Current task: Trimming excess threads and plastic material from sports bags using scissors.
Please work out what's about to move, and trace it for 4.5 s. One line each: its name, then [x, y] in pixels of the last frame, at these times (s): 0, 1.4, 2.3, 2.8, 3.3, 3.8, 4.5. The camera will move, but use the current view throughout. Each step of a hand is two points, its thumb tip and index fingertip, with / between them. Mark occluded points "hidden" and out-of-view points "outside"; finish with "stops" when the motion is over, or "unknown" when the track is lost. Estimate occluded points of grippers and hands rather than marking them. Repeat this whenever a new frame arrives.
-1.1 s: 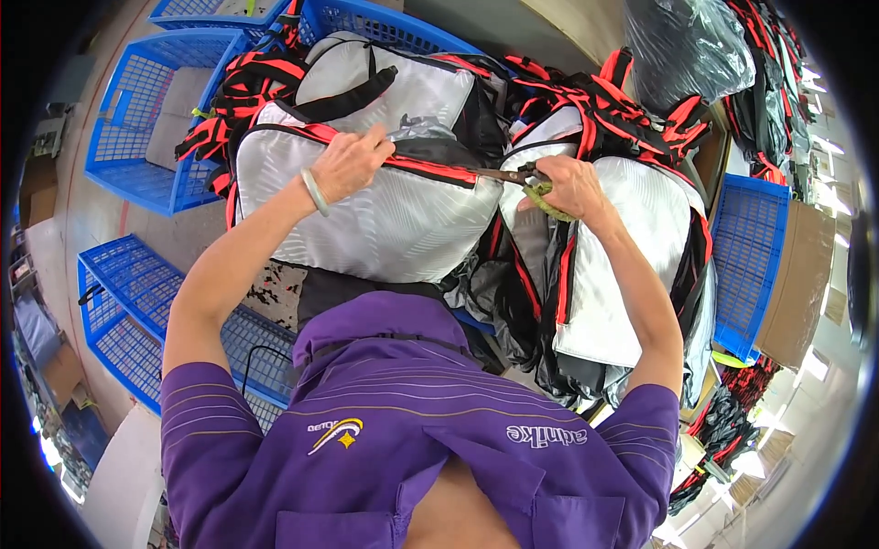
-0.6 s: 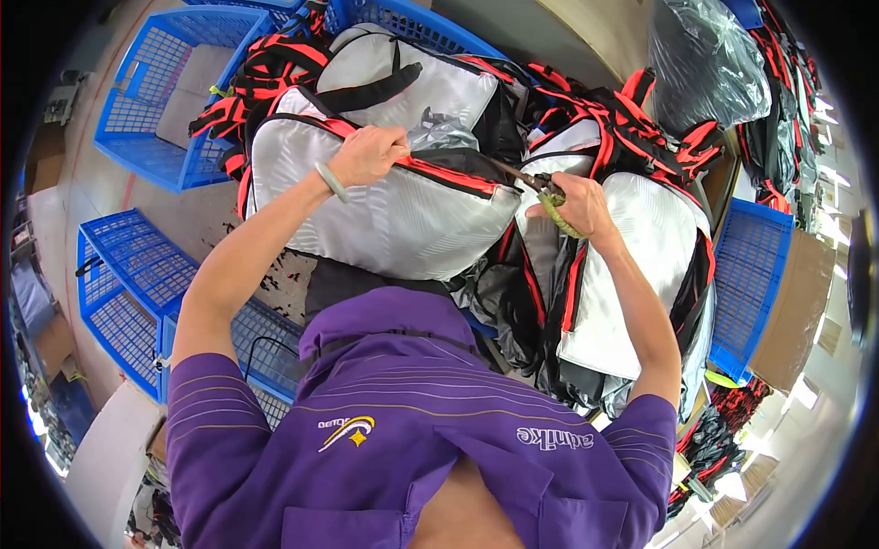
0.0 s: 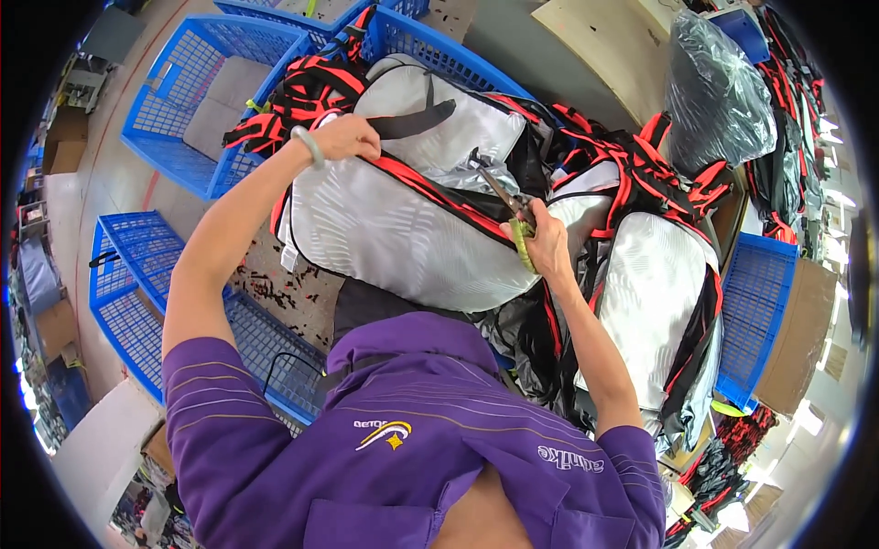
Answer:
scissors with green-wrapped handles: [516, 213] [528, 191] [534, 232] [563, 240] [433, 146] [427, 137] [467, 134]
white sports bag with red and black trim: [402, 231] [409, 226] [409, 227] [402, 227] [384, 228] [399, 206] [402, 208]
left hand: [377, 159]/[374, 155] [460, 207]/[458, 204] [457, 206]/[451, 200] [362, 157]/[355, 158] [366, 162]/[356, 174] [378, 154]/[380, 145] [374, 162]/[378, 165]
right hand: [504, 226]/[528, 216] [500, 200]/[524, 190] [516, 252]/[551, 242] [539, 240]/[565, 235] [412, 197]/[421, 163] [405, 164]/[418, 143] [443, 157]/[468, 132]

